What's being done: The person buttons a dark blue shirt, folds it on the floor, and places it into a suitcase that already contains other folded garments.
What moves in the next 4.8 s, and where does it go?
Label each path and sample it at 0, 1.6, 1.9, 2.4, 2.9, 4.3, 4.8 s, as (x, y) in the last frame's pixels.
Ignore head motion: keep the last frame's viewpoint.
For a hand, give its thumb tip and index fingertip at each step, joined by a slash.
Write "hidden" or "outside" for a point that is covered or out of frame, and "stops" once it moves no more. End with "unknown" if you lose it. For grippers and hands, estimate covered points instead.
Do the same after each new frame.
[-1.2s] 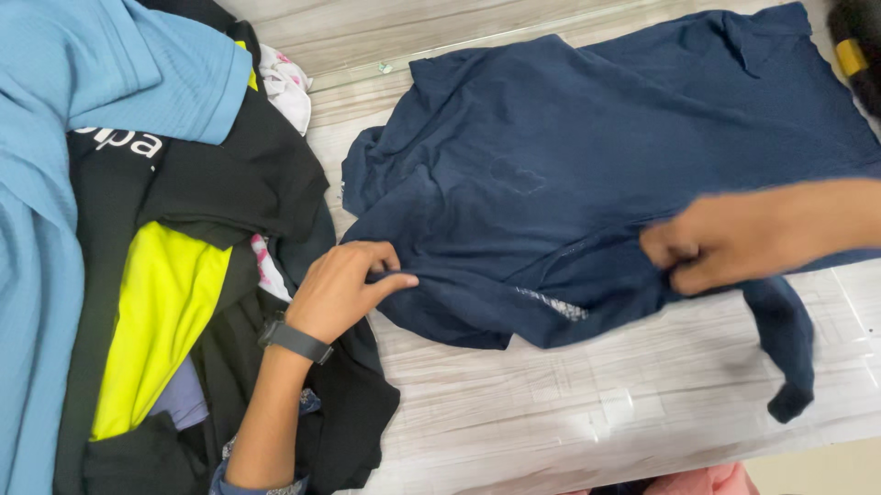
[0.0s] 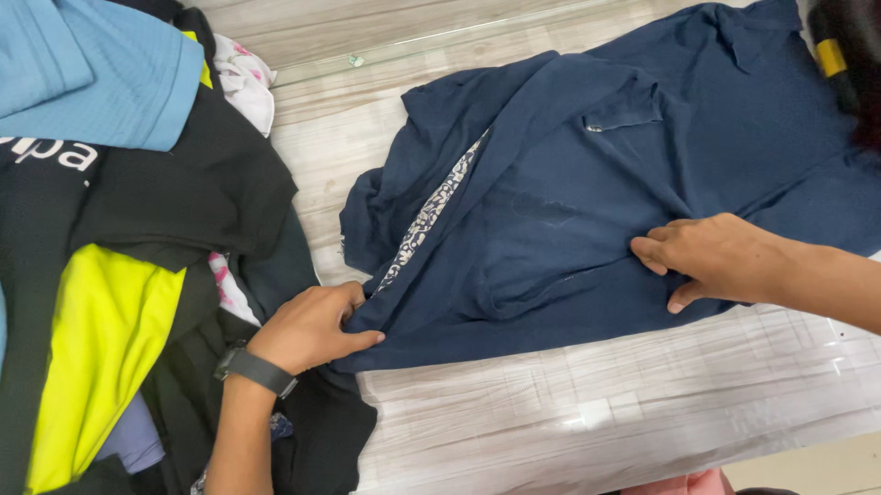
dark blue long-sleeved shirt: (592, 199) (602, 235) (626, 214) (638, 222) (630, 216) (632, 212) (649, 237)
left hand: (380, 339)/(355, 315) (411, 298)/(406, 289) (461, 357)/(461, 340) (585, 331)/(582, 299) (595, 343)/(599, 331) (640, 334)/(667, 284) (654, 373)/(678, 328)

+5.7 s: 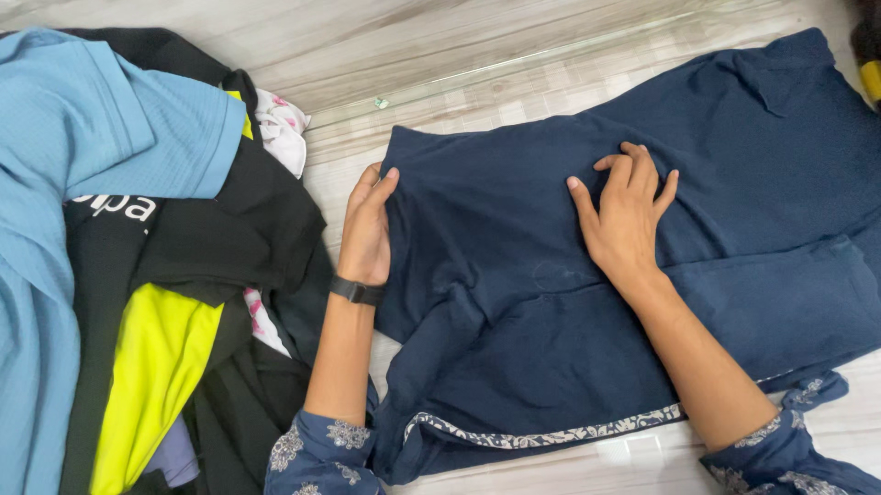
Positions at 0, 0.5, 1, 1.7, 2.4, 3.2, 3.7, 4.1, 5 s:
dark blue long-sleeved shirt: (619, 261) (634, 279) (645, 285) (636, 294) (608, 281) (614, 274) (612, 282) (630, 278) (606, 291)
left hand: (399, 175)/(409, 161) (480, 237)/(457, 194) (346, 171)/(332, 158) (447, 312)/(428, 283) (343, 220)/(325, 214) (381, 223)/(369, 200) (497, 380)/(512, 368) (428, 321)/(420, 264) (346, 273)/(357, 264)
right hand: (572, 183)/(602, 165) (621, 199)/(628, 159) (611, 201)/(623, 156) (597, 213)/(618, 159) (574, 192)/(622, 149) (535, 212)/(533, 186) (546, 201)/(543, 180) (546, 215)/(536, 176) (511, 327)/(503, 313)

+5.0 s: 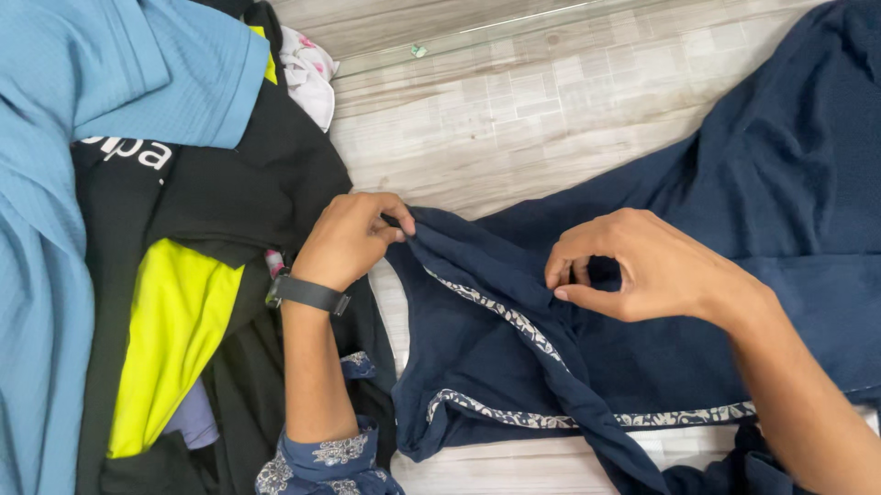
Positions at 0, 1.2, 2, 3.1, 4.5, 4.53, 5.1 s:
dark blue long-sleeved shirt: (674, 268) (646, 248) (683, 244) (644, 266) (673, 254) (672, 254) (661, 263)
left hand: (389, 229)/(400, 221) (388, 168)/(356, 150) (497, 189)/(483, 153) (630, 202)/(602, 140) (654, 219)/(672, 197) (655, 220)/(672, 199) (653, 229)/(665, 196)
right hand: (564, 297)/(555, 282) (512, 332)/(520, 312) (549, 299)/(543, 265) (703, 97)/(728, 86) outside outside outside

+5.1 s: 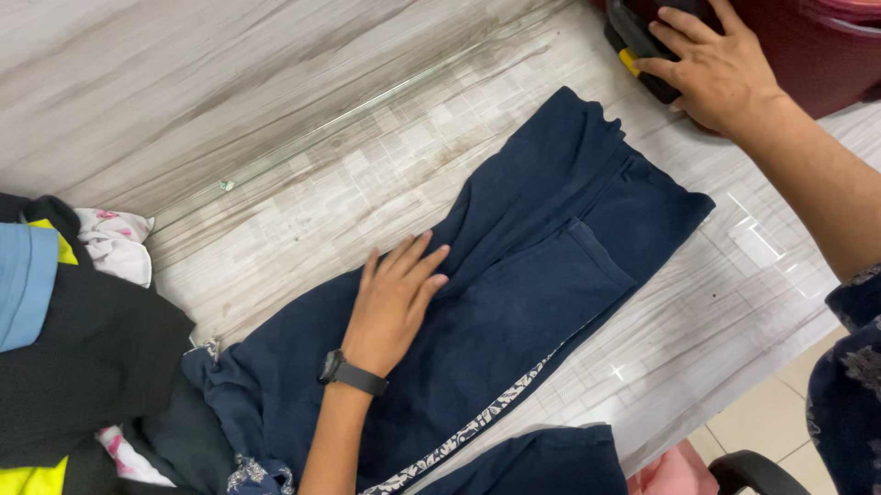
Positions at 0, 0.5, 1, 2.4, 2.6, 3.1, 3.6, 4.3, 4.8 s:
dark blue long-sleeved shirt: (461, 302) (455, 304) (448, 288) (461, 281) (465, 275) (472, 269) (478, 268) (485, 265) (478, 263)
left hand: (440, 278)/(442, 247) (335, 279)/(327, 280) (349, 252)/(328, 227) (291, 314)/(294, 330) (297, 317)/(296, 332) (303, 315)/(301, 318) (301, 321)/(299, 315) (292, 265)/(287, 261) (290, 261)/(282, 264)
right hand: (680, 107)/(644, 62) (554, 113)/(578, 87) (571, 113)/(597, 68) (478, 271)/(489, 246) (513, 214)/(503, 179) (586, 192)/(586, 171) (610, 156)/(615, 138) (617, 79)/(625, 87) (588, 101)/(590, 88)

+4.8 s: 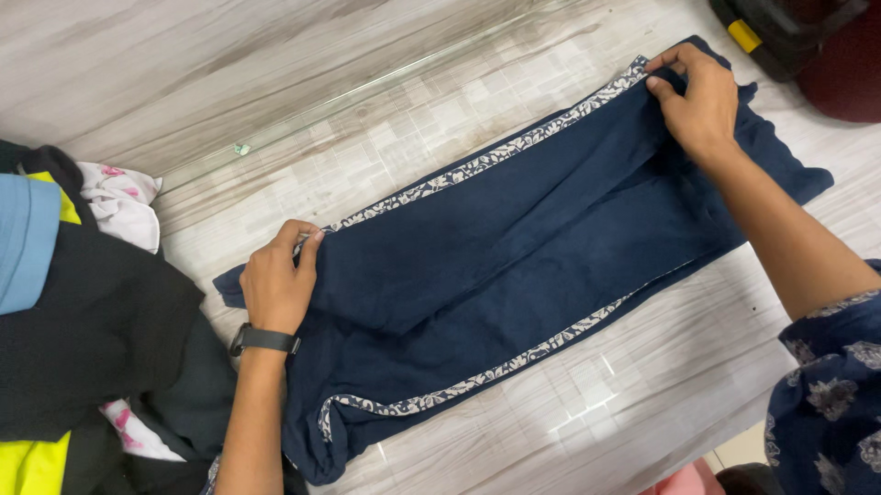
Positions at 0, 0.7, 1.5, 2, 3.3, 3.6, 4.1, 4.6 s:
dark blue long-sleeved shirt: (516, 254) (524, 238) (518, 247) (505, 243) (455, 281) (447, 287) (451, 292) (434, 296)
left hand: (319, 236)/(311, 238) (426, 226)/(403, 197) (556, 239)/(555, 198) (668, 178)/(659, 172) (453, 241)/(498, 223) (432, 264)/(461, 261) (509, 278)/(466, 232) (392, 266)/(360, 240)
right hand: (652, 88)/(656, 74) (638, 92)/(642, 77) (694, 127)/(739, 99) (685, 133)/(734, 116) (490, 235)/(482, 178) (462, 285)/(443, 214) (504, 234)/(483, 155) (463, 392)/(474, 332)

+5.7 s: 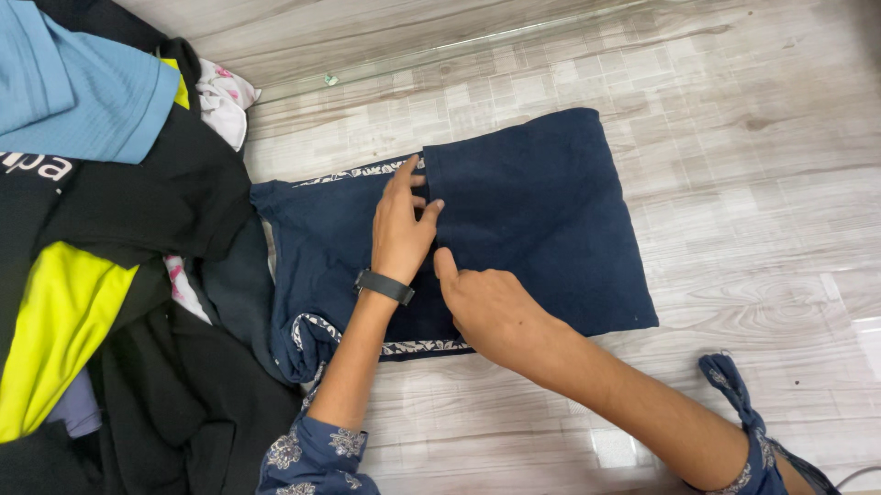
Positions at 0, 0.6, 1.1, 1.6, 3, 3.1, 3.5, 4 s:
dark blue long-sleeved shirt: (454, 247) (449, 245) (456, 252) (566, 240) (500, 253) (494, 255) (501, 249) (495, 239)
left hand: (438, 202)/(412, 153) (505, 257)/(475, 205) (508, 259)/(487, 211) (636, 282)/(641, 251) (377, 262)/(374, 227) (357, 254)/(353, 223) (458, 169)/(432, 144) (443, 144)/(426, 132)
right hand: (462, 305)/(451, 265) (590, 225)/(619, 180) (564, 227)/(577, 163) (621, 173)/(636, 98) (561, 192)/(566, 135) (563, 203)/(566, 148) (599, 204)/(609, 153) (607, 200)/(611, 148)

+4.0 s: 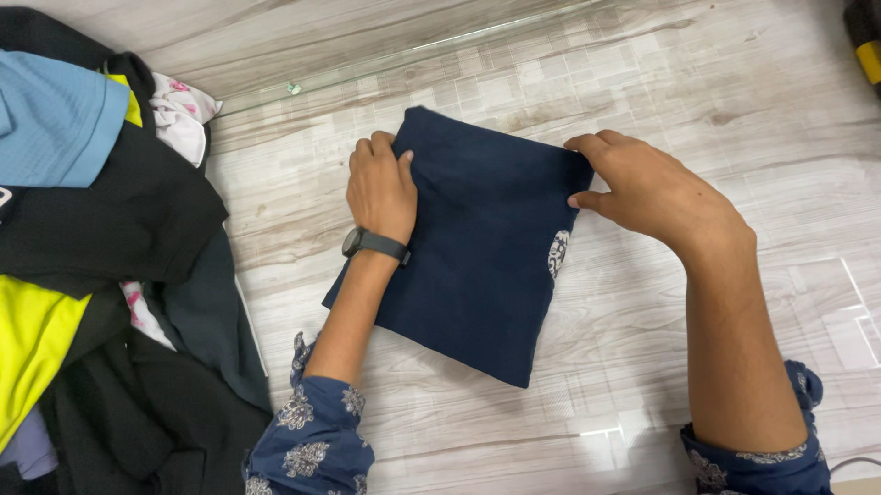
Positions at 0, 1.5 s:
maroon suitcase: (867, 41) outside
right hand: (574, 203)/(576, 150) (861, 100)/outside

